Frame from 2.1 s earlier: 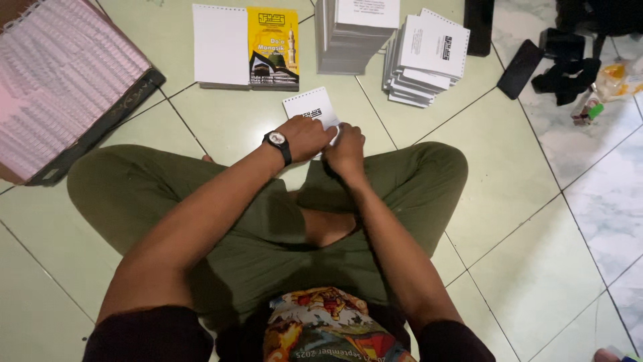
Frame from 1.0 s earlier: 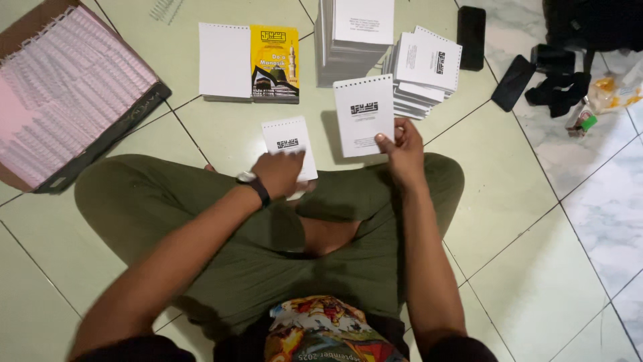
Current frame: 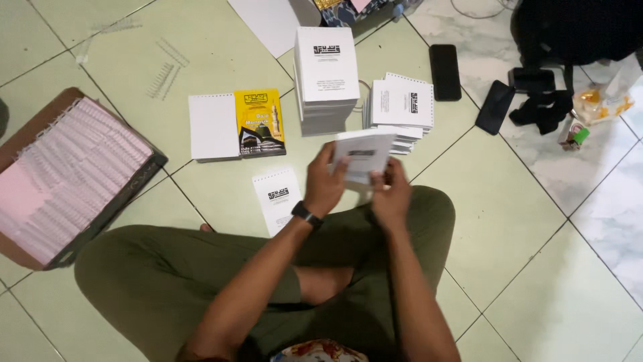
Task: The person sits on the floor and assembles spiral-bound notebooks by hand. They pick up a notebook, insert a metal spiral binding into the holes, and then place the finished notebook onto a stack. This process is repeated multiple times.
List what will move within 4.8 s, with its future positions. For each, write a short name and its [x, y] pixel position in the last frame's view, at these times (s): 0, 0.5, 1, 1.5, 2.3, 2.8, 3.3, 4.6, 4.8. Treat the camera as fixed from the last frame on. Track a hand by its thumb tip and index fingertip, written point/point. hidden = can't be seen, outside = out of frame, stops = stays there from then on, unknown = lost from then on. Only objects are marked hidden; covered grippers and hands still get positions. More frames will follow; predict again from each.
white punched page bundle: [363, 157] [407, 100] [405, 100] [404, 105] [404, 105] [404, 105] [404, 105] hidden hidden
white punched page bundle: [280, 200] [280, 200] [280, 200] [283, 200] [292, 167] [302, 170] [327, 210] [401, 103] [401, 103]
left hand: [348, 157]/[346, 142] [397, 115]/[375, 87] [394, 117]/[375, 92] [269, 193]/[245, 177] [272, 177]/[267, 165] [280, 177]/[279, 173] [319, 205]/[319, 199] [318, 125]/[316, 103] [323, 120]/[322, 66]
right hand: [374, 172]/[380, 158] [419, 115]/[427, 104] [422, 114]/[433, 107] [309, 195]/[322, 184] [306, 177]/[305, 165] [310, 179]/[314, 166] [342, 206]/[338, 192] [365, 99]/[371, 81] [357, 97]/[361, 85]

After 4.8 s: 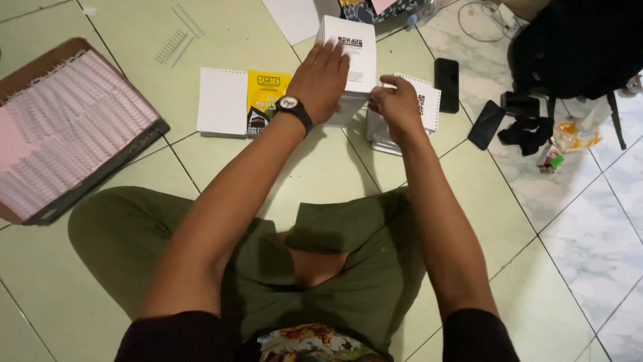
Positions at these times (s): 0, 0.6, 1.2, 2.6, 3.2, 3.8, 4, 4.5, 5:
left hand: [338, 108]/[347, 55] [345, 79]/[334, 65] [345, 83]/[338, 59] [346, 82]/[342, 59] [345, 80]/[341, 60] [345, 78]/[341, 60] [342, 75]/[337, 61] stops
right hand: [376, 89]/[380, 79] [388, 89]/[390, 83] [364, 117]/[368, 100] [362, 123]/[364, 103] stops

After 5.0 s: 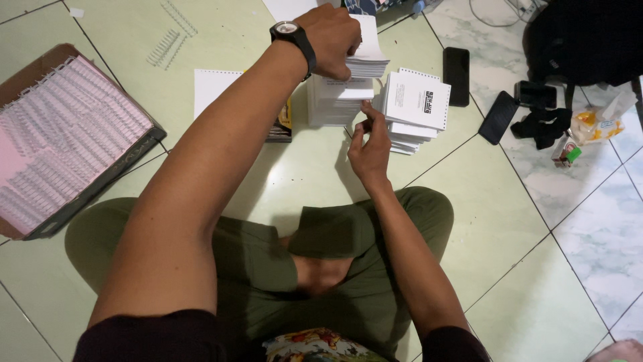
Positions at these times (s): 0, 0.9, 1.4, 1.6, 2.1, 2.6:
white punched page bundle: [417, 101] [417, 101] [417, 101] [417, 101] [435, 83] [425, 95]
left hand: [339, 73]/[333, 61] [336, 72]/[331, 62] [341, 81]/[332, 59] [349, 86]/[339, 62] [346, 85]/[341, 62] [343, 87]/[336, 66]
right hand: [361, 127]/[363, 109] [376, 109]/[377, 85] [379, 94]/[385, 79] [377, 95]/[383, 82] [455, 85]/[455, 96] [446, 95]/[448, 94]

